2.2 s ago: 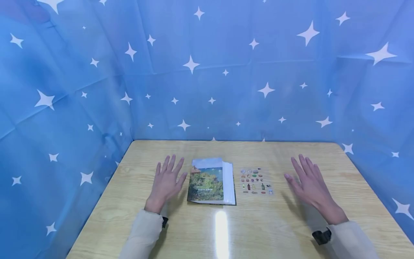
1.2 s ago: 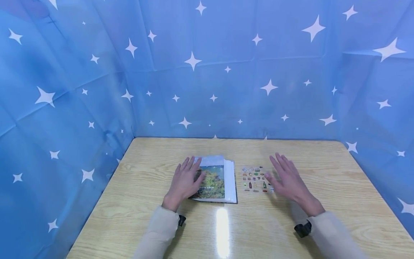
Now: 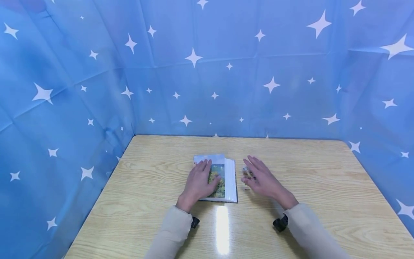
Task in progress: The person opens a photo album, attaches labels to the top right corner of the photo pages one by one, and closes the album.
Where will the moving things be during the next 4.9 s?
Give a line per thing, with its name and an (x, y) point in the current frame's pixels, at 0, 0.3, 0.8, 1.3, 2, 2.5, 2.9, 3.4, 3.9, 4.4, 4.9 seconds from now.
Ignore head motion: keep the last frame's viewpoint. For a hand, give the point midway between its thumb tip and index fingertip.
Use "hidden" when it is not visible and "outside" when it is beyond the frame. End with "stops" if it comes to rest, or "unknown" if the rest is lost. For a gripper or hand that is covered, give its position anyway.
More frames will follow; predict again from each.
photo album: (215, 178) (215, 178) (215, 178) (213, 178) (212, 178) (213, 177) (212, 177) (212, 177) (210, 176) (210, 176) (207, 175)
left hand: (220, 168) (225, 169) (228, 170) (229, 171) (228, 169) (224, 164) (219, 161) (211, 158) (201, 155) (192, 153) (181, 153)
right hand: (249, 170) (244, 171) (235, 177) (232, 179) (231, 179) unknown

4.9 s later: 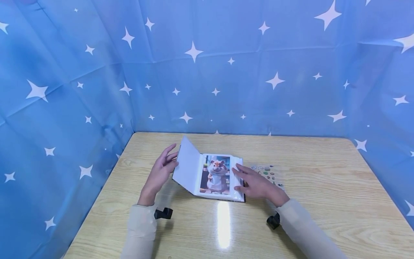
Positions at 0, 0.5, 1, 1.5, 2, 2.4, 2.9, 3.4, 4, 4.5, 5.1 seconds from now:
left hand: (181, 152) (173, 155) (169, 157) (168, 159) (168, 162) stops

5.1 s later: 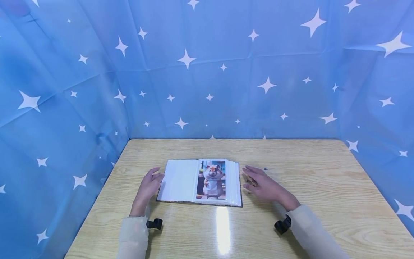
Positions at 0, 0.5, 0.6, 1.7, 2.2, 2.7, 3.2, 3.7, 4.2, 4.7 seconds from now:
clear sticker sheet: (260, 180) (258, 181) (258, 181) (259, 181) (259, 183) (261, 188) (261, 190) (262, 192) (263, 191) (260, 190)
left hand: (165, 171) (165, 171) (165, 171) (181, 165) (194, 165) (206, 166) (218, 167) (230, 170) (243, 173) (250, 173)
right hand: (249, 177) (258, 172) (259, 172) stops

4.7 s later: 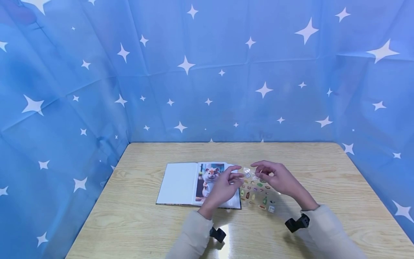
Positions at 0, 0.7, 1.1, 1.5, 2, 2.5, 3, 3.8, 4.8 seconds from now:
clear sticker sheet: (257, 191) (255, 197) (255, 200) (254, 201) (254, 201) (252, 200) (252, 198) (254, 196) (258, 193)
small label sticker: (247, 172) (245, 180) (244, 180) (244, 180) (245, 181) (246, 180) (247, 180) (249, 179) (253, 179)
right hand: (260, 172) (255, 175) (251, 178) (249, 179) (250, 179) (251, 179) (251, 179) (255, 178) (259, 178)

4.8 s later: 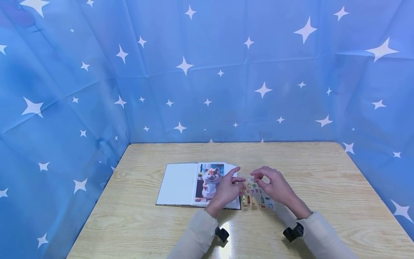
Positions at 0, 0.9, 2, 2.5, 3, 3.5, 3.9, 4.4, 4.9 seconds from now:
small label sticker: (252, 179) (253, 178) (252, 178) (251, 178) (247, 177) (244, 176) (238, 175) (231, 173) (225, 170)
left hand: (247, 176) (247, 174) (249, 178) (241, 178) (227, 178) (224, 183) (225, 186) (226, 187) unknown
right hand: (259, 178) (259, 177) (258, 177) (256, 177) (253, 176) (249, 174) (244, 173) (237, 170) (230, 166)

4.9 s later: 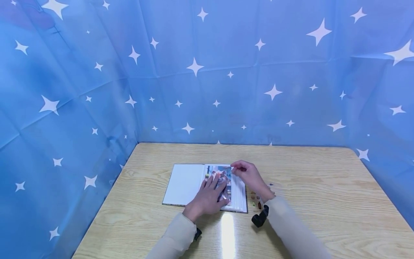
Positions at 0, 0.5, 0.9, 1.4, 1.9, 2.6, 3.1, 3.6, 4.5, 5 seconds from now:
right hand: (237, 169) (235, 166) (234, 167) (233, 166) (233, 166) (234, 167) (235, 167) (237, 167) (238, 175) (239, 179)

